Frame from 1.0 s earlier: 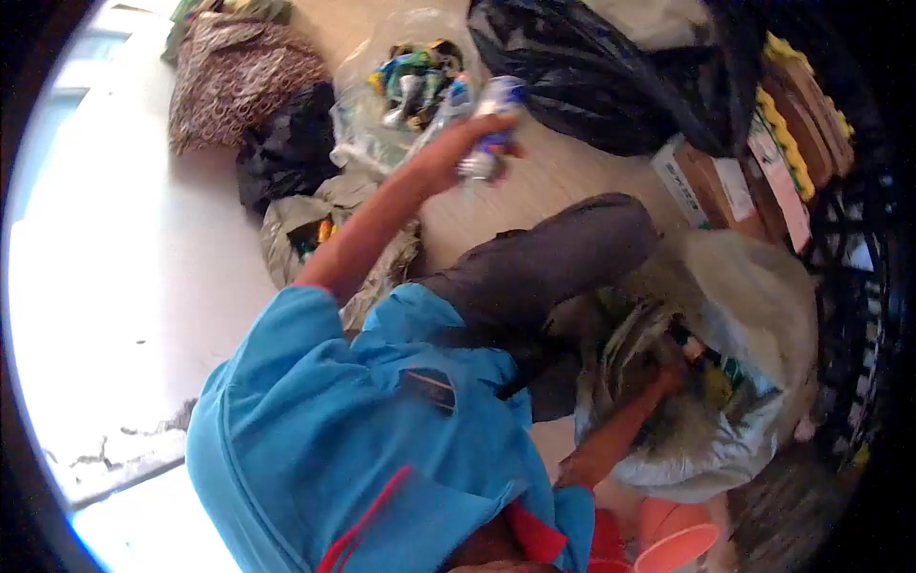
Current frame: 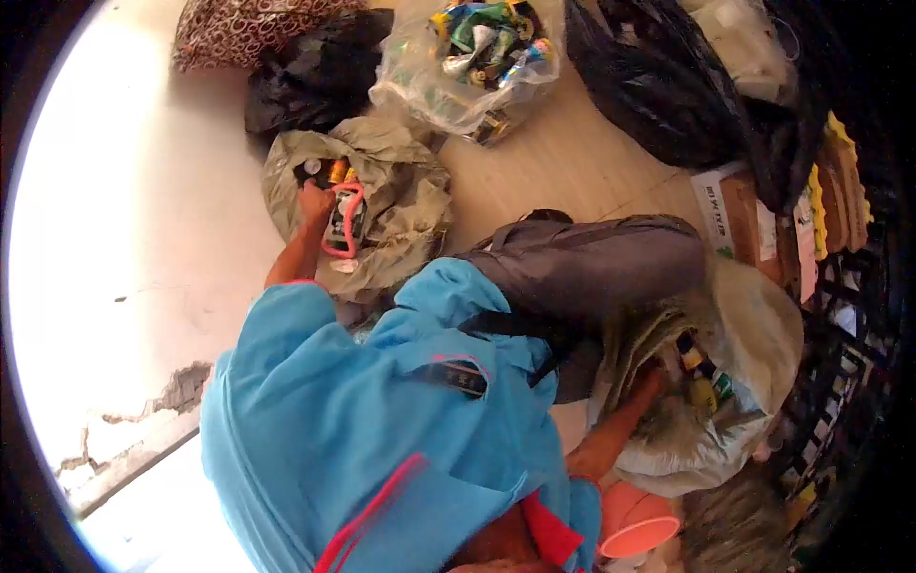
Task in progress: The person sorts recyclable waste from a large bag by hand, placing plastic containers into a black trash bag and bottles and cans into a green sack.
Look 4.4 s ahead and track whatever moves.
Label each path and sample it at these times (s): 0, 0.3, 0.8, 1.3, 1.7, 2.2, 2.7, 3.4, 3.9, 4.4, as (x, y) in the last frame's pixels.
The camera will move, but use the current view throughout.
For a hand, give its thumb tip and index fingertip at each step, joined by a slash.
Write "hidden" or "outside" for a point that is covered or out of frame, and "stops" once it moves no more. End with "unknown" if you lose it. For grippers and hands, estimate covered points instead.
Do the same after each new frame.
clear rectangular plastic container: hidden hidden hidden (695, 373) (695, 373) (695, 373) (705, 362) (711, 381) (684, 381) (777, 273)
large gray-green woven sack: (701, 372) (718, 380) (716, 387) (708, 385) (703, 374) (701, 377) (701, 376) (729, 379) stops
left hand: (328, 189)/(309, 180) (376, 120)/(372, 109) (706, 352)/(713, 348) (651, 380)/(655, 360) (664, 343)/(685, 327) (658, 335)/(671, 329) (682, 333)/(688, 320) (716, 349)/(704, 346) (684, 370)/(684, 355) (767, 237)/(751, 230)
right hand: (662, 350)/(659, 347) (680, 374)/(677, 371) (694, 422)/(696, 411) (703, 426)/(704, 424) (686, 410)/(694, 412) (701, 394)/(714, 395) (690, 398)/(695, 393) (690, 394)/(688, 391) (682, 384)/(682, 383) (764, 300)/(765, 286)

